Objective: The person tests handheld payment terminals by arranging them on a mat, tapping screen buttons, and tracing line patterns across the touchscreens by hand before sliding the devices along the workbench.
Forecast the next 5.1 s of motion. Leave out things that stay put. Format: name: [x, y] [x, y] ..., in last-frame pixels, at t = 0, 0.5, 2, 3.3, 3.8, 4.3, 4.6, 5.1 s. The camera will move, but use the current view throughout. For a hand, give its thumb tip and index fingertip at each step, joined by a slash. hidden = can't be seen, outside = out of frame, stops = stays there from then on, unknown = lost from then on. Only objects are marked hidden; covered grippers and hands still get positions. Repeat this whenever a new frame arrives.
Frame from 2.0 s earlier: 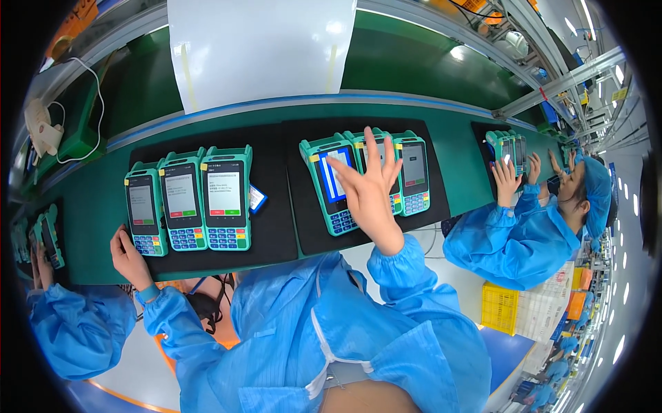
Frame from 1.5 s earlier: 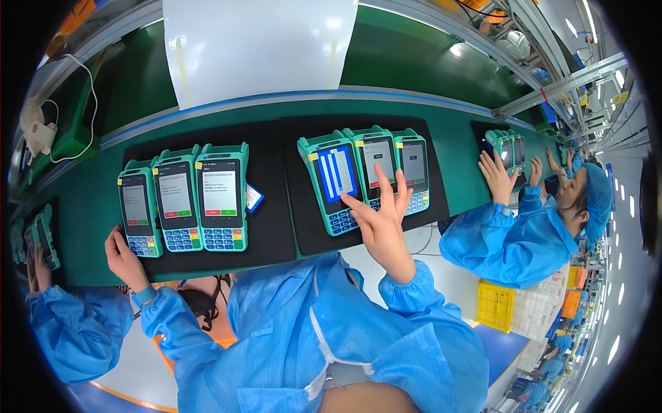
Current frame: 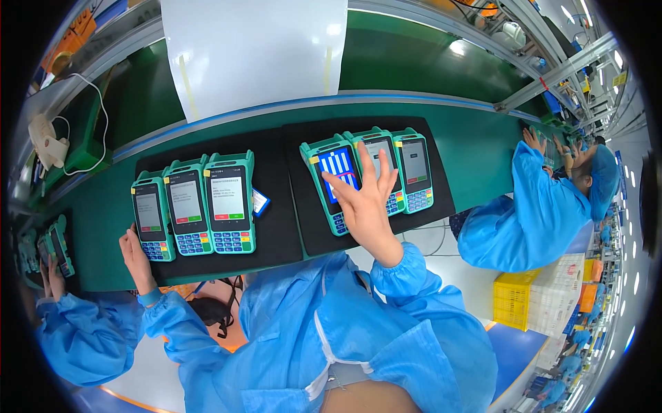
black mat with three green payment terminals: [190, 209] [244, 204] [296, 190] [297, 193] [294, 189] stops
left hand: [127, 231]/[134, 225] [166, 228]/[174, 229] [274, 225]/[256, 197] [271, 233]/[273, 214] [304, 229]/[309, 208] [305, 226]/[310, 206] [303, 223]/[306, 203] [294, 231]/[297, 210]
right hand: [341, 191]/[325, 181] [410, 162]/[400, 151] [355, 187]/[360, 152] [365, 195]/[369, 157] [353, 193]/[358, 157] [354, 189]/[359, 157] [354, 189]/[359, 158] [360, 192]/[363, 160]

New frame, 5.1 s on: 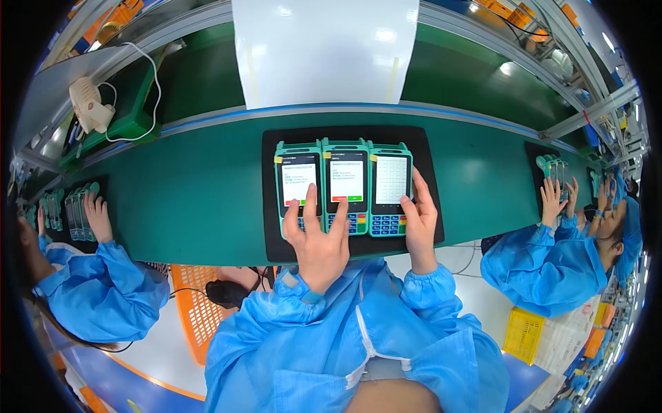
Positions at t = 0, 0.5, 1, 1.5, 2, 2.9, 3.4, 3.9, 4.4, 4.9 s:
left hand: [336, 226]/[343, 207] [324, 208]/[328, 189] [338, 172]/[340, 155] [321, 211]/[328, 191] [336, 220]/[345, 202] [348, 212]/[351, 192] [341, 179]/[347, 159] [339, 207]/[345, 187] [333, 215]/[340, 198] [331, 177]/[335, 161]
right hand: [402, 200]/[410, 170] [408, 191]/[404, 171] [404, 172]/[396, 161] [408, 214]/[398, 200] [392, 218]/[383, 204] [387, 209]/[375, 195] [393, 177]/[381, 165] [391, 193]/[378, 182] [396, 212]/[384, 200] [403, 178]/[393, 166]

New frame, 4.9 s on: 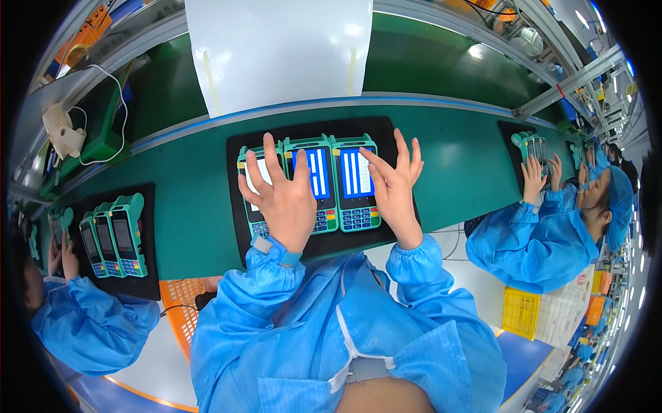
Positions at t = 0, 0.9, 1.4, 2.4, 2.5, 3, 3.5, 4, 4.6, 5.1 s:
black mat with three green payment terminals: [312, 187] [312, 187] [312, 187] [364, 170] [375, 166] stops
black mat with three green payment terminals: [109, 240] [109, 240] [109, 240] [109, 240] [109, 240] [109, 240] [109, 240] [108, 237] [205, 210] [209, 207]
left hand: [297, 176]/[299, 158] [320, 197]/[322, 178] [240, 209]/[233, 189] [292, 205]/[277, 190] [304, 200]/[290, 183] [201, 249]/[179, 238] [155, 279]/[141, 278] [155, 268]/[142, 267] [294, 247]/[274, 242] [192, 236]/[182, 228]
right hand: [372, 168]/[361, 157] [355, 190]/[341, 177] [345, 194]/[333, 181] [378, 158]/[369, 145] [388, 148]/[380, 136] [366, 149]/[356, 138] [360, 154]/[349, 143] unknown

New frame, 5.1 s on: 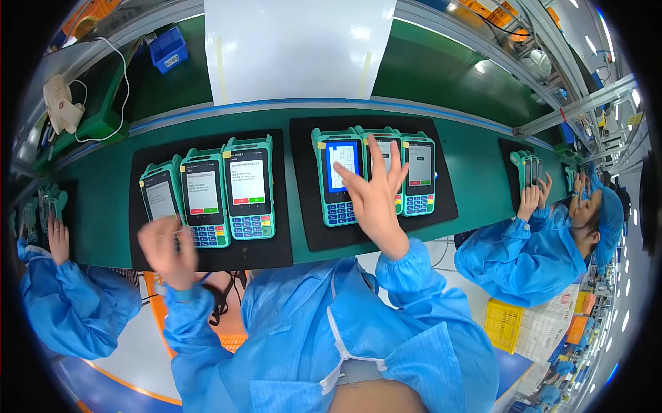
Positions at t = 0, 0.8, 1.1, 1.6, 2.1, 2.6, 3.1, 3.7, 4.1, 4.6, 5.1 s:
black mat with three green payment terminals: [205, 200] [205, 200] [205, 200] [205, 200] [205, 200] [248, 199] [243, 197] stops
left hand: [183, 229]/[174, 220] [129, 211]/[124, 207] [131, 212]/[126, 208] [128, 212]/[122, 208] [129, 211]/[122, 206] [154, 215]/[148, 204] [178, 228]/[182, 213] [245, 234]/[249, 216] [209, 243]/[207, 225] [210, 243]/[208, 221] [231, 252]/[171, 211]
right hand: [349, 183]/[335, 173] [357, 203]/[343, 194] [356, 167]/[346, 157] [360, 204]/[346, 194] [333, 189]/[320, 176] [319, 183]/[327, 159] [319, 175]/[316, 155] [298, 199]/[313, 158] [302, 203]/[317, 160] [314, 206]/[325, 170] [308, 208]/[318, 173]

